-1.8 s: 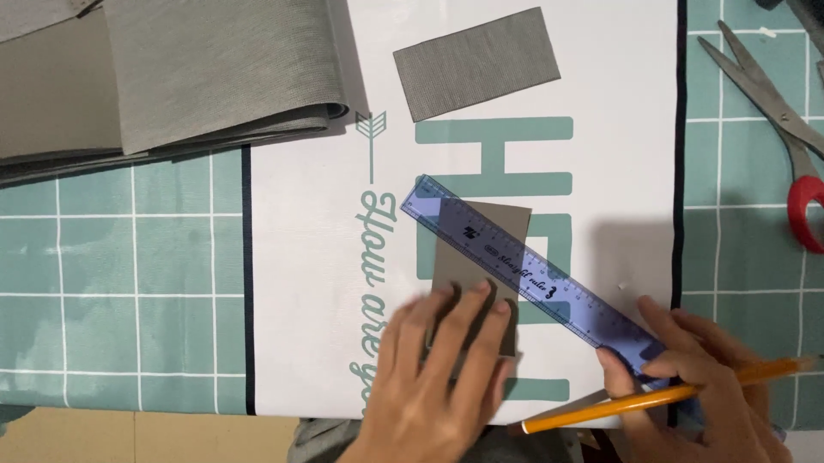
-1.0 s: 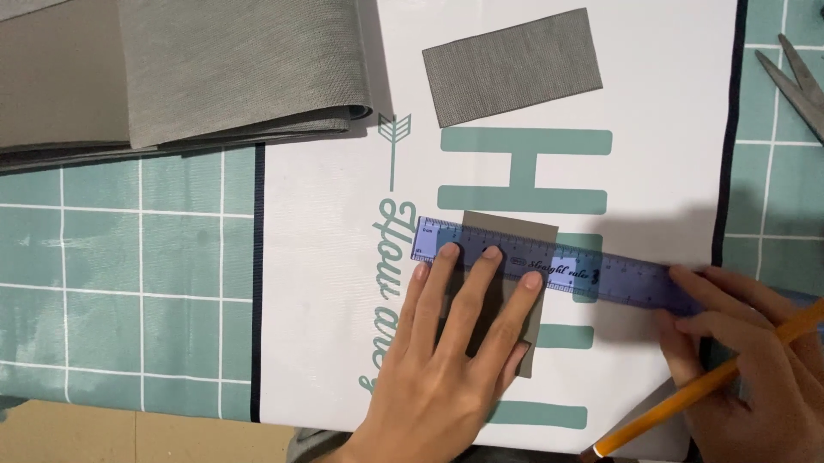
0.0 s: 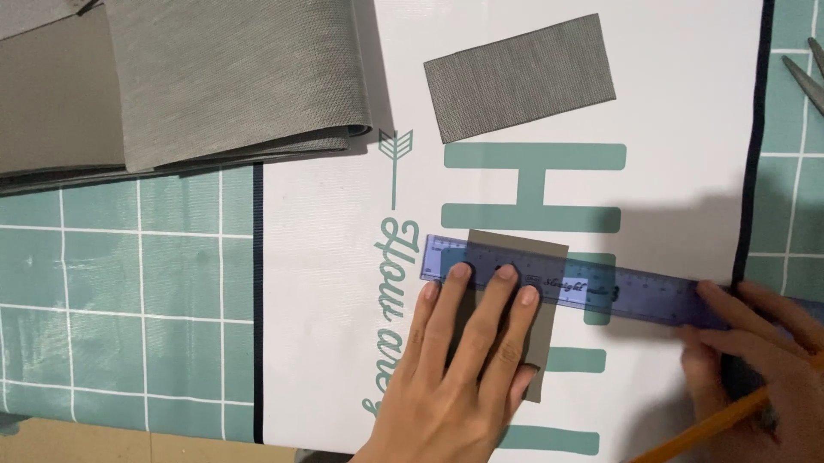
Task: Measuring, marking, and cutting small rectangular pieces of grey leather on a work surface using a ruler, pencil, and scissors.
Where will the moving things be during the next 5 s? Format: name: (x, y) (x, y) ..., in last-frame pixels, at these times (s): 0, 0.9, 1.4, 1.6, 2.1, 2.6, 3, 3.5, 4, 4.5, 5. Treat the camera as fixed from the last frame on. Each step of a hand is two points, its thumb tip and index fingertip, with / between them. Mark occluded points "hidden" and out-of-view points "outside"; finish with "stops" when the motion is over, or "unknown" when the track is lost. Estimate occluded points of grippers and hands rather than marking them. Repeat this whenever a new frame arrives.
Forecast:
blue transparent ruler: (662, 298) (703, 303) (705, 302) (706, 301) (695, 298) stops
orange pencil: (760, 399) (758, 400) (756, 401) (757, 399) (740, 397) stops
left hand: (537, 367)/(530, 294) (530, 342)/(551, 303) (536, 342)/(549, 305) (536, 342)/(550, 306) (538, 350)/(551, 304) (537, 357)/(553, 305) (539, 350)/(555, 303) (539, 363)/(551, 320) (537, 353)/(546, 321) (536, 354)/(544, 315) (523, 345)/(547, 310)
right hand: (694, 334)/(699, 335) (690, 331)/(714, 330) (691, 327)/(715, 336) (698, 327)/(714, 329) (689, 327)/(700, 327) (684, 320)/(701, 322) (684, 319)/(700, 318) (682, 322)/(700, 318) (684, 315)/(700, 317) (677, 321)/(698, 321) (678, 327)/(702, 320)

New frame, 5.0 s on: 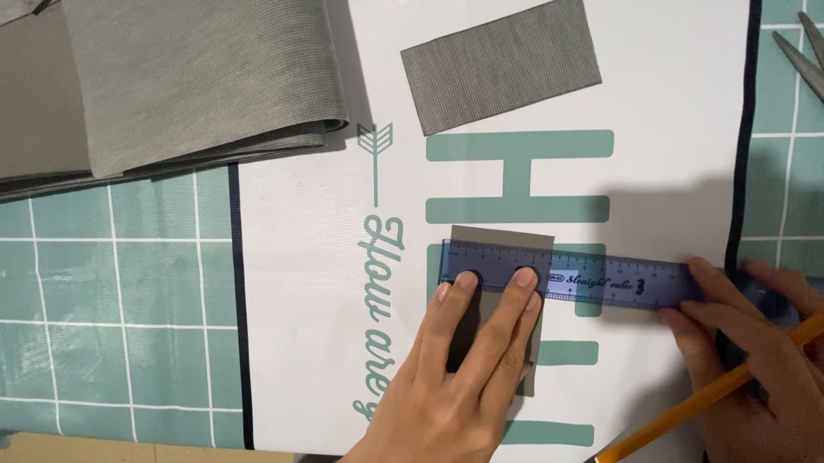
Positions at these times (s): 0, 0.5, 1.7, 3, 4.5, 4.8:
blue transparent ruler: (689, 287) (688, 286) (677, 286) (684, 288) (682, 286) (671, 284)
orange pencil: (730, 381) (730, 380) (699, 243) (624, 324) (709, 319) (751, 285)
left hand: (512, 338)/(535, 302) (515, 337)/(535, 303) (530, 358)/(569, 297) (552, 374)/(531, 294) (553, 362)/(550, 285) (554, 365)/(548, 287)
right hand: (670, 313)/(694, 305) (673, 313)/(692, 303) (557, 231)/(582, 241) (470, 237)/(528, 302) (591, 235)/(643, 303) (627, 222)/(671, 250)

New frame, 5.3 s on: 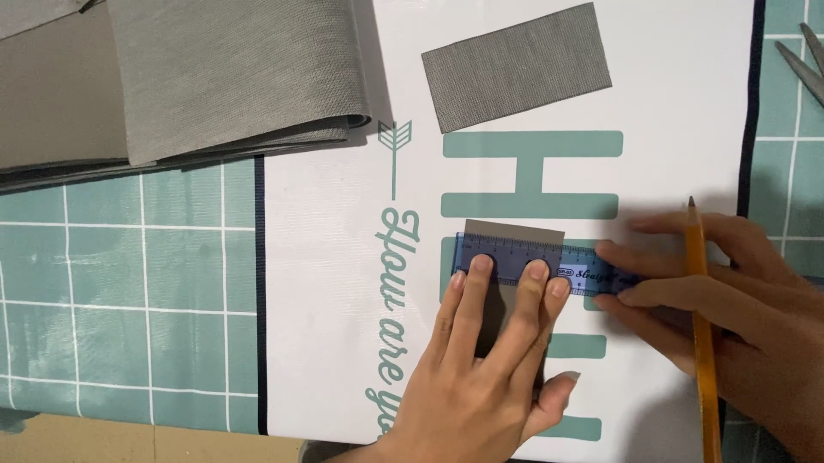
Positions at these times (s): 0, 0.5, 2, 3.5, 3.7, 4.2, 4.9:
left hand: (577, 377)/(562, 287) (581, 382)/(562, 289) (581, 387)/(567, 289) (526, 333)/(545, 295) (529, 338)/(544, 293) (531, 347)/(546, 296) (525, 343)/(546, 296)
right hand: (611, 319)/(630, 294) (610, 314)/(630, 290) (612, 317)/(633, 298) (609, 312)/(653, 315) (608, 309)/(646, 310) (607, 320)/(644, 311) (607, 328)/(655, 312)

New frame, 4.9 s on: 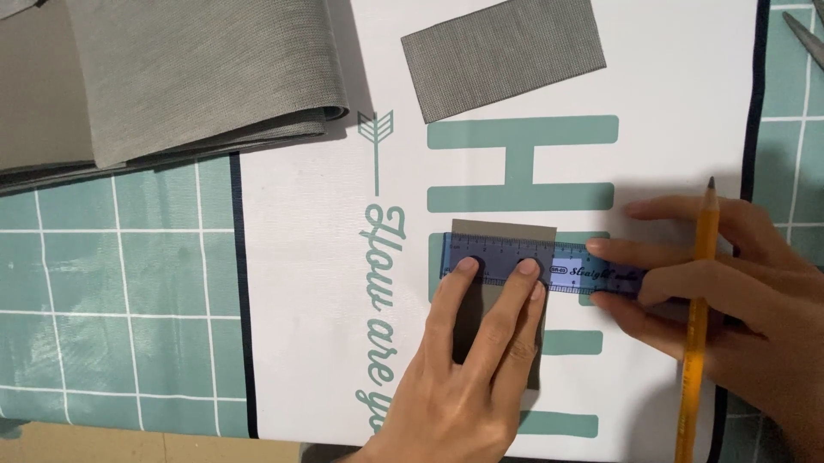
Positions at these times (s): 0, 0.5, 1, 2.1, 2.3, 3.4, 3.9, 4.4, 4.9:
blue transparent ruler: (689, 277) (691, 277) (695, 274) (703, 276) (703, 278) (669, 316) (682, 315) (683, 309) (683, 307)
orange pencil: (697, 324) (696, 323) (694, 320) (687, 321) (728, 319) (631, 219) (665, 213) (730, 233) (740, 232)
left hand: (513, 338)/(535, 288) (509, 340)/(535, 287) (515, 329)/(539, 285) (515, 337)/(539, 286) (515, 337)/(540, 285) (542, 343)/(537, 271) (533, 351)/(544, 269) (529, 351)/(541, 270) (525, 354)/(542, 271)
right hand: (601, 318)/(651, 302) (597, 309)/(653, 307) (598, 313)/(651, 300) (599, 305)/(633, 278) (617, 301)/(635, 253) (456, 203)/(532, 242) (504, 201)/(582, 237) (575, 202)/(659, 251) (588, 193)/(667, 250)

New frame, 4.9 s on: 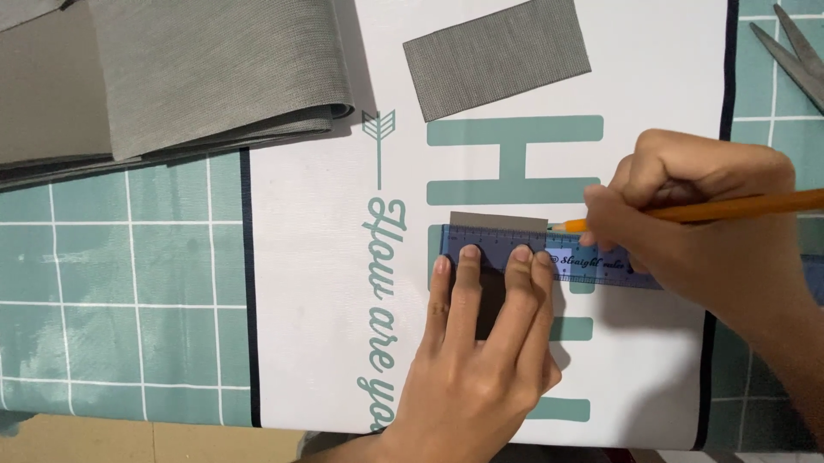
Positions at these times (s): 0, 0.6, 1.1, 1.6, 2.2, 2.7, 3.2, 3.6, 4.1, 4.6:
blue transparent ruler: (664, 266) (669, 269) (675, 280) (711, 271) (763, 187) (646, 234) stops
orange pencil: (715, 210) (620, 130) (733, 215) (728, 334) (785, 261) (616, 290) stops
small grey leather rectangle: (492, 289) (492, 290) (491, 294) (492, 301) (458, 271) (476, 265) (502, 207) (473, 230) (436, 253) (413, 303)
red-handled scissors: (810, 81) (810, 81) (810, 81) (810, 81) (810, 81) (810, 81) (810, 81) (823, 122) (822, 134) outside
left hand: (526, 335)/(540, 259) (525, 337)/(537, 265) (526, 324)/(540, 272) (546, 353)/(460, 267) (478, 311)/(434, 201) (485, 274)/(464, 271) (520, 205)/(514, 213) (490, 230)/(494, 206) (446, 204)/(346, 226) (493, 281)/(327, 285)
right hand: (582, 186)/(655, 237) (494, 193)/(545, 208) (628, 236)/(610, 203) (650, 276)/(704, 311) (767, 189)/(762, 153) outside (816, 200)/outside (797, 208)/outside (790, 228)/outside (793, 373)/(690, 356)

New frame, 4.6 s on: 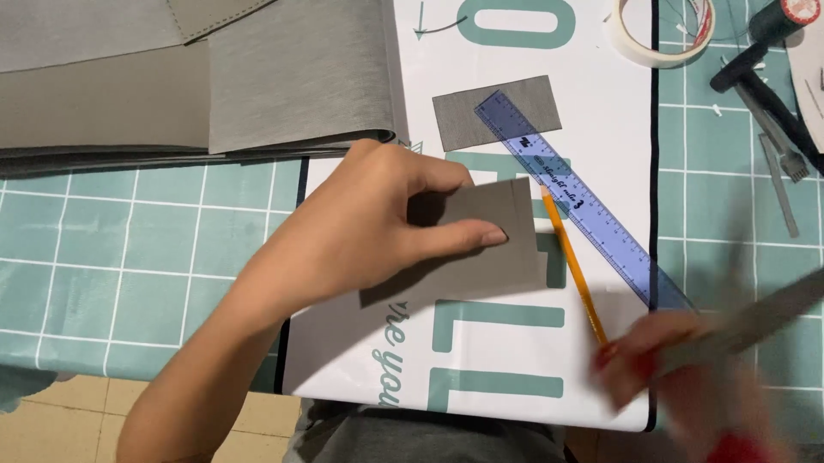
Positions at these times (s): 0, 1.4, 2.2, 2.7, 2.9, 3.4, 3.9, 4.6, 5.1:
small grey leather rectangle: (451, 242) (466, 291) (467, 291) (467, 289) (467, 288) (464, 287) (463, 287) stops
red-handled scissors: (721, 341) (548, 375) (548, 376) (546, 372) (545, 369) stops
left hand: (502, 235)/(399, 220) (522, 282)/(407, 270) (521, 285)/(409, 265) (522, 285)/(406, 259) (523, 285)/(404, 259) (521, 280)/(405, 259) (521, 282)/(403, 255) (519, 281)/(400, 245) (518, 283)/(399, 244)
right hand: (708, 339)/(640, 340) outside/(510, 399) (520, 462)/(513, 401) (481, 434)/(485, 379) (479, 430)/(484, 378) (480, 423)/(487, 376) (507, 442)/(511, 403) (489, 423)/(496, 392) (512, 436)/(516, 413)

